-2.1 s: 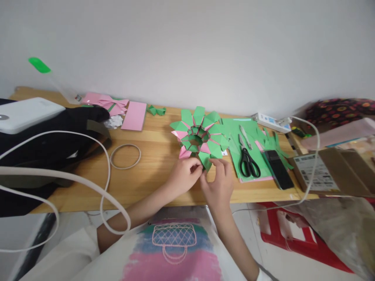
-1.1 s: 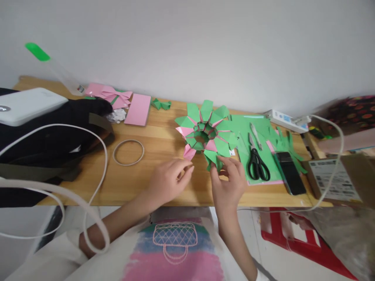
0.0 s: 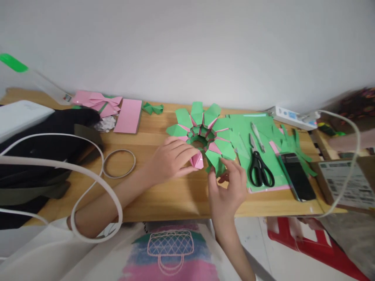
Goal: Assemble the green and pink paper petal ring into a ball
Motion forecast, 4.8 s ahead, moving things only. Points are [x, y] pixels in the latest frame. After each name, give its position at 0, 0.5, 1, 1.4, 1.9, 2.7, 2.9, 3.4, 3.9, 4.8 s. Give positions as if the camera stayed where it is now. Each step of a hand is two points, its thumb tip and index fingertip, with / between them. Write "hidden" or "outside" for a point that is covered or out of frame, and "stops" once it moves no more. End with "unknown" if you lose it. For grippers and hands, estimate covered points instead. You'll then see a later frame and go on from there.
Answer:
left hand: [199, 165]/[198, 155] [206, 164]/[205, 148] [208, 164]/[204, 147] [210, 164]/[200, 150] [200, 163]/[197, 152] [204, 167]/[200, 158] [206, 164]/[201, 154] [214, 164]/[205, 152] [211, 165]/[202, 158] [209, 163]/[202, 157]
right hand: [217, 168]/[220, 160] [219, 164]/[221, 155] [218, 163]/[221, 153] [216, 162]/[219, 152] [215, 158]/[217, 148] [223, 160]/[221, 147] [221, 159]/[219, 146] [227, 158]/[224, 147] [224, 162]/[220, 150] [223, 163]/[218, 152]

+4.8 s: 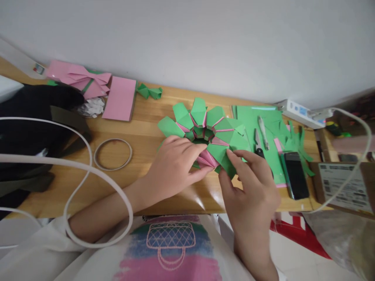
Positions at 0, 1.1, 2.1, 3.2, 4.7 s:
green and pink paper petal ring: [202, 137] [201, 136] [204, 136] [205, 147] [209, 151]
left hand: [213, 164]/[205, 156] [212, 162]/[205, 156] [214, 161]/[214, 150] [217, 182]/[216, 170] [216, 168]/[213, 178]
right hand: [229, 165]/[225, 152] [222, 169]/[220, 155] [223, 165]/[222, 156] [223, 169]/[238, 157] [220, 175]/[237, 160]

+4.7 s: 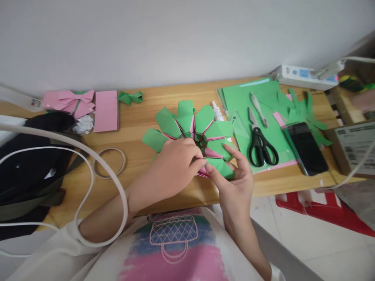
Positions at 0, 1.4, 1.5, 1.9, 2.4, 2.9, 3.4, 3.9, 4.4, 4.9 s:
green and pink paper petal ring: [192, 142] [190, 139] [189, 137] [191, 138] [185, 141] [168, 134] [173, 121] [178, 123] [175, 124] [173, 123]
left hand: [202, 157]/[202, 168] [197, 153]/[198, 166] [196, 149]/[196, 160] [146, 155]/[152, 153] [174, 167]/[177, 169] [160, 152]/[165, 154] [170, 140]/[173, 146] [155, 152]/[148, 134] [184, 153]/[176, 125] [178, 148]/[169, 118]
right hand: [206, 164]/[223, 145] [214, 162]/[225, 147] [215, 159]/[225, 145] [229, 150]/[237, 138] [221, 159]/[231, 147] [203, 153]/[215, 147] [193, 145]/[203, 143] [223, 141]/[220, 145] [190, 135]/[192, 115] [194, 131]/[199, 112]

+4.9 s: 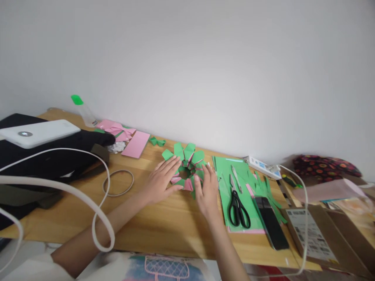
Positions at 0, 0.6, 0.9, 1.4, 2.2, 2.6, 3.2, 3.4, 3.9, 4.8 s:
folded green paper petal: [153, 140] [153, 140] [153, 140] [155, 149] [162, 179] [171, 207] [175, 196] [177, 197] [184, 187] [187, 193]
left hand: [182, 185]/[182, 163] [131, 158]/[129, 151] [123, 153]/[123, 149] unknown
right hand: [196, 177]/[200, 166] [217, 168]/[218, 167] [214, 171]/[214, 171] [217, 172]/[214, 172] [212, 178]/[211, 174] [183, 205]/[180, 200] [187, 200]/[182, 196] [185, 205]/[183, 198] [194, 198]/[189, 191] [192, 204]/[185, 204]

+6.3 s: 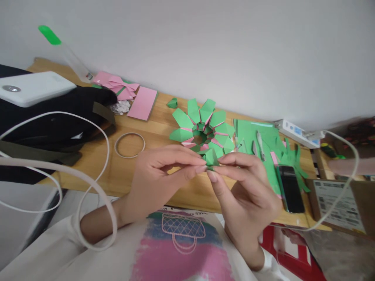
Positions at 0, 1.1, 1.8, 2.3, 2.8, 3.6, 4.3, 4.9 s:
folded green paper petal: [211, 158] [212, 152] [212, 150] [215, 154] [218, 155] [217, 152] [219, 154] [215, 149]
left hand: [205, 165]/[208, 166] [210, 165]/[207, 166] [207, 166]/[205, 171] [208, 170]/[214, 165] [206, 169]/[220, 167] [206, 169]/[218, 163] [210, 170]/[217, 171] [210, 157]/[201, 162]

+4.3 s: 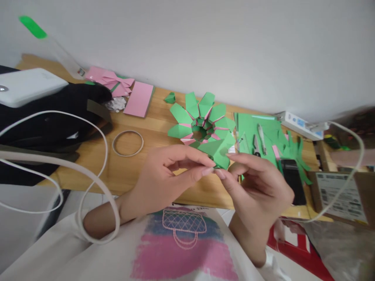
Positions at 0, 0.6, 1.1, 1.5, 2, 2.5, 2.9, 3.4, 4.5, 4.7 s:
folded green paper petal: [219, 151] [215, 146] [214, 139] [203, 139] [122, 131] [120, 129] [133, 117] [169, 133] [170, 126] [160, 109]
thin roll of white tape: [128, 143] [128, 143] [128, 143] [128, 143] [128, 143] [76, 142] hidden hidden hidden hidden
left hand: [210, 168]/[217, 169] [210, 153]/[200, 159] [206, 150]/[201, 153] [198, 146]/[185, 154] [125, 140]/[121, 144] [116, 141]/[127, 139] [132, 133]/[135, 131] [165, 151]/[178, 161] [164, 137]/[165, 142] [151, 123]/[152, 125]
right hand: [216, 169]/[228, 153] [217, 164]/[227, 162] [217, 148]/[217, 155] [204, 151]/[206, 155] [148, 152]/[147, 148] [138, 154]/[135, 155] [158, 151]/[158, 132] [187, 162]/[176, 161] [178, 155]/[177, 152] [218, 152]/[218, 144]

